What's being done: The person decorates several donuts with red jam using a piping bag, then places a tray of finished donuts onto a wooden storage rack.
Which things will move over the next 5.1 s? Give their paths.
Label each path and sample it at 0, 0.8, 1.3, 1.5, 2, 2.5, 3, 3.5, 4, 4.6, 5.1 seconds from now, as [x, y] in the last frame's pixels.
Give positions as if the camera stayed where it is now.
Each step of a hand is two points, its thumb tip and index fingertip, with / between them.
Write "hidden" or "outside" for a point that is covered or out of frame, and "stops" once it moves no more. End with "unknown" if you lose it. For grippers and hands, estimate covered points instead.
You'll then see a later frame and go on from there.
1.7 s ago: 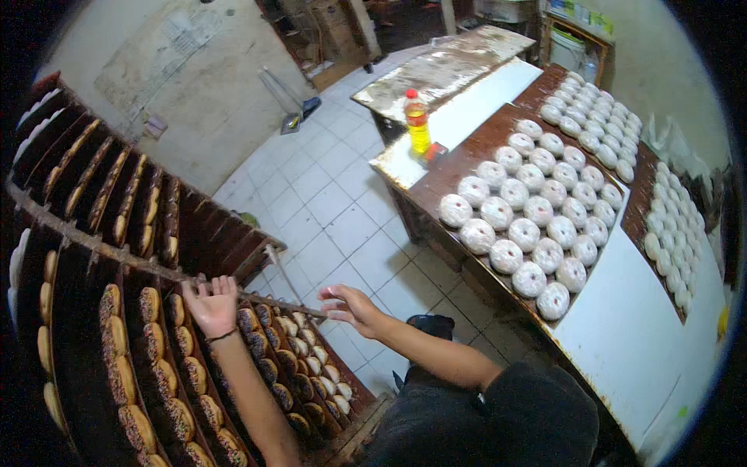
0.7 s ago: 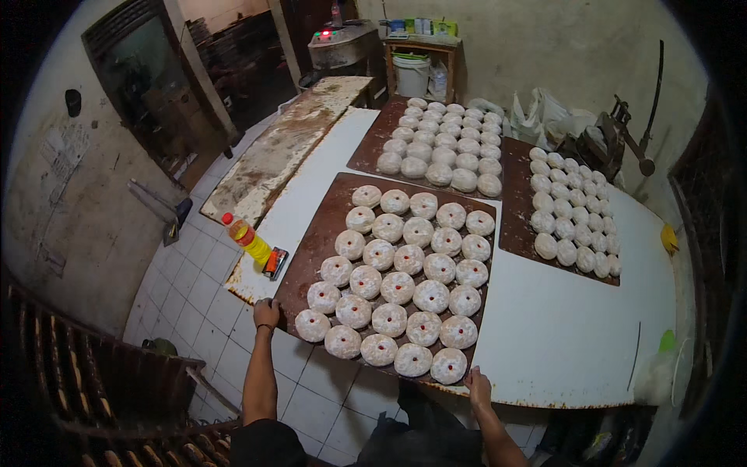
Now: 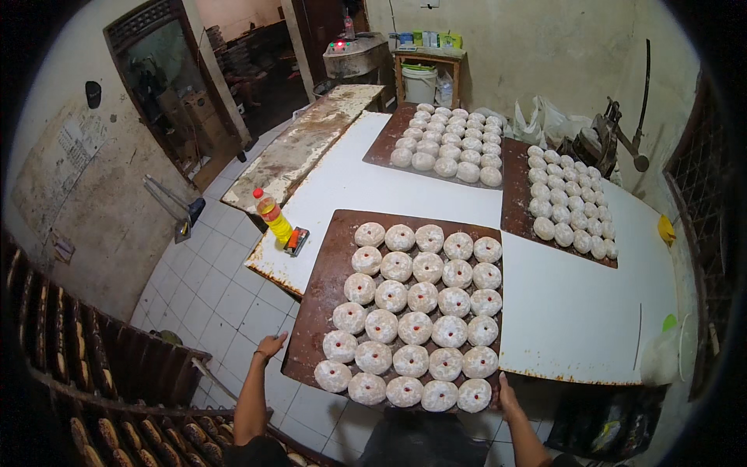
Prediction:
brown tray of powdered donuts with red jam: [403, 312] [400, 330] [322, 316] [193, 268] hidden hidden hidden hidden hidden hidden hidden
left hand: [286, 333]/[283, 345] [278, 391]/[292, 371] [221, 418]/[224, 390] [105, 410]/[102, 375] unknown
right hand: [504, 371]/[492, 387] [572, 332]/[542, 319] [534, 230]/[503, 215] [477, 140]/[429, 122] outside/[165, 19] [103, 58]/[75, 85] [61, 105]/[42, 131] [31, 198]/[21, 218] [31, 192]/[24, 213] unknown

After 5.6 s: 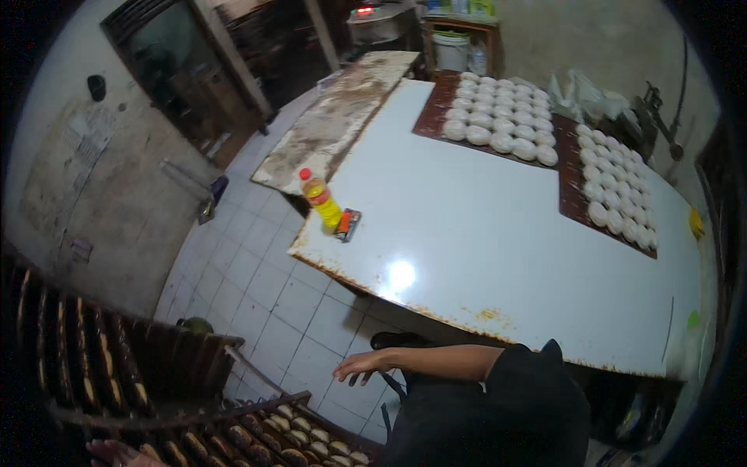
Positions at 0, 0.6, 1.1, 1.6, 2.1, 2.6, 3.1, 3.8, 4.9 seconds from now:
brown tray of plain powdered donuts: [609, 187] [609, 187] [609, 196] [609, 192] [597, 203] [608, 189] stops
brown tray of plain powdered donuts with a jam smear: [493, 117] [493, 117] [493, 117] [493, 117] [493, 117] [493, 117] [471, 45] [490, 66] [491, 117]
right hand: [338, 373]/[338, 376] [633, 310]/[625, 308] [653, 250]/[648, 258] [652, 244]/[650, 253] [649, 225]/[651, 223] [549, 135]/[547, 142] [535, 118]/[534, 138] [544, 147]/[545, 166] [628, 160]/[626, 166]

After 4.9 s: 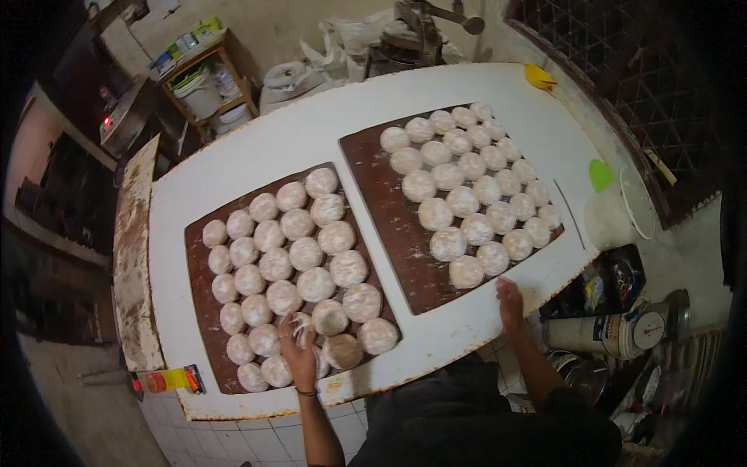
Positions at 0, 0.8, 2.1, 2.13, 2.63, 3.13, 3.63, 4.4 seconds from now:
thin wooden stick: [571, 214] [571, 214] [572, 171] [583, 173] [575, 183] [558, 166] [549, 130] [506, 85]
left hand: [308, 329]/[290, 314] [401, 285]/[380, 303] [335, 403]/[340, 420] [335, 400]/[339, 412] [340, 382]/[341, 392] [336, 397]/[342, 413] [343, 391]/[350, 412] [344, 404]/[331, 419]
right hand: [500, 285]/[499, 282] [557, 204]/[554, 225] [570, 180]/[573, 178] [575, 180]/[577, 178] [567, 194]/[570, 192] [553, 174]/[555, 173] [539, 139]/[540, 138] [500, 96]/[501, 95]

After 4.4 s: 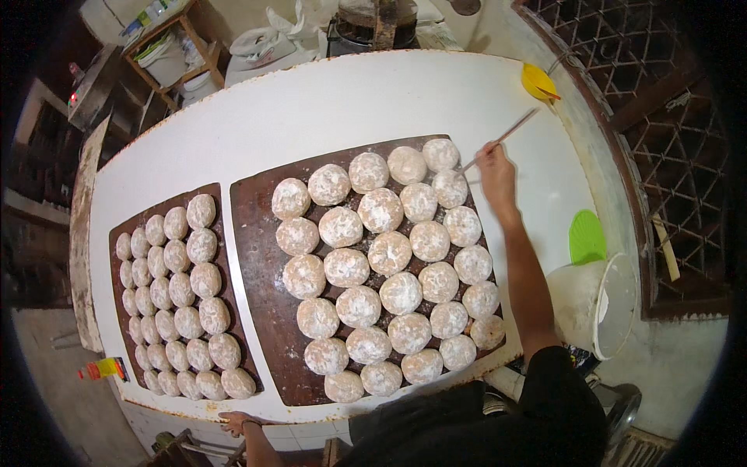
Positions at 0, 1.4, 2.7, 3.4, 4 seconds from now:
thin wooden stick: [500, 140] [328, 123] [305, 278] [369, 376] [417, 383]
left hand: [229, 411]/[216, 420] [223, 418]/[227, 432] [221, 412]/[225, 421] [221, 411]/[226, 421] [220, 405]/[225, 414]
right hand: [482, 153]/[486, 152] [315, 149]/[320, 146] [305, 302]/[309, 294] [342, 396]/[343, 392] [403, 392]/[402, 388]

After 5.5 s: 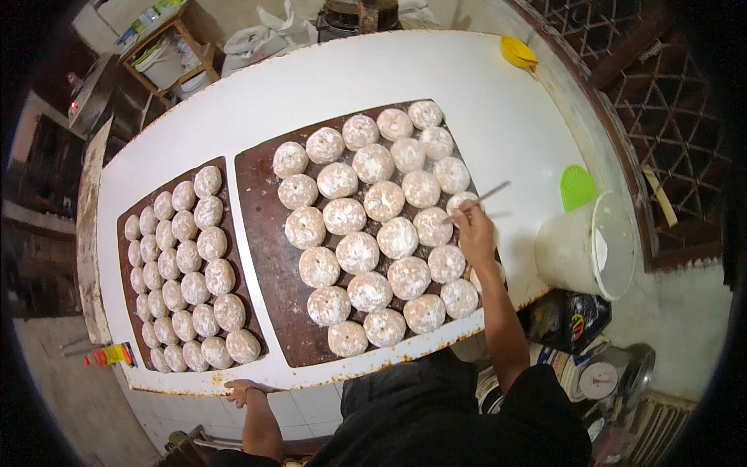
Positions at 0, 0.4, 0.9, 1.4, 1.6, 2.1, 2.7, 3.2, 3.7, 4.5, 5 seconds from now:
thin wooden stick: [477, 201] [464, 154] [428, 116] [345, 163] [351, 181] [439, 176] [371, 227] [466, 304] [489, 296] [225, 337] [213, 256]
left hand: [227, 384]/[232, 398] [226, 389]/[231, 403] [230, 390]/[236, 403] [229, 390]/[235, 404] [228, 390]/[234, 403] [227, 391]/[233, 403] [230, 383]/[231, 394] [222, 387]/[226, 398] [227, 385]/[230, 395] [161, 394]/[174, 401] [162, 391]/[174, 399]
right hand: [462, 211]/[465, 210] [446, 166]/[447, 165] [406, 129]/[407, 129] [339, 163]/[341, 160] [343, 196]/[346, 195] [414, 183]/[413, 185] [371, 242]/[373, 237] [413, 296]/[415, 292] [466, 292]/[457, 286] [212, 339]/[217, 337] [207, 267]/[212, 265]

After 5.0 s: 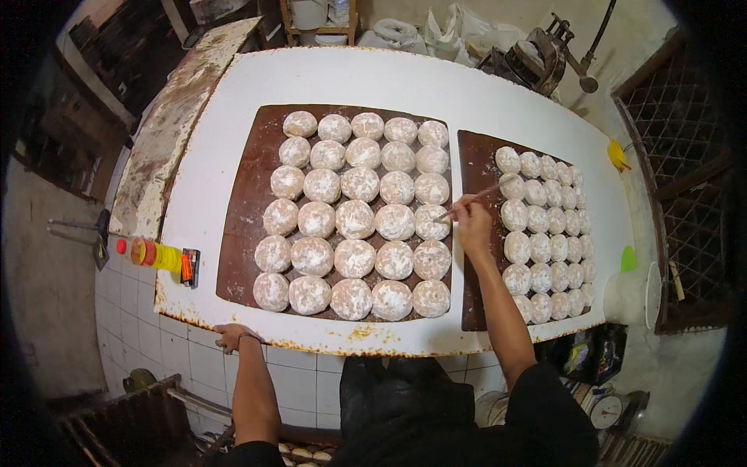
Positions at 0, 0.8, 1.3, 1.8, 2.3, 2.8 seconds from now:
thin wooden stick: [475, 197] [459, 134] [471, 93] [374, 87] [327, 58] [290, 118]
left hand: [215, 330]/[221, 345] [217, 339]/[209, 353] [215, 342]/[209, 359] [213, 338]/[211, 356] stops
right hand: [459, 204]/[460, 206] [443, 143]/[445, 146] [444, 99]/[445, 102] [369, 104]/[373, 106] [312, 79]/[315, 81] [288, 134]/[291, 134]

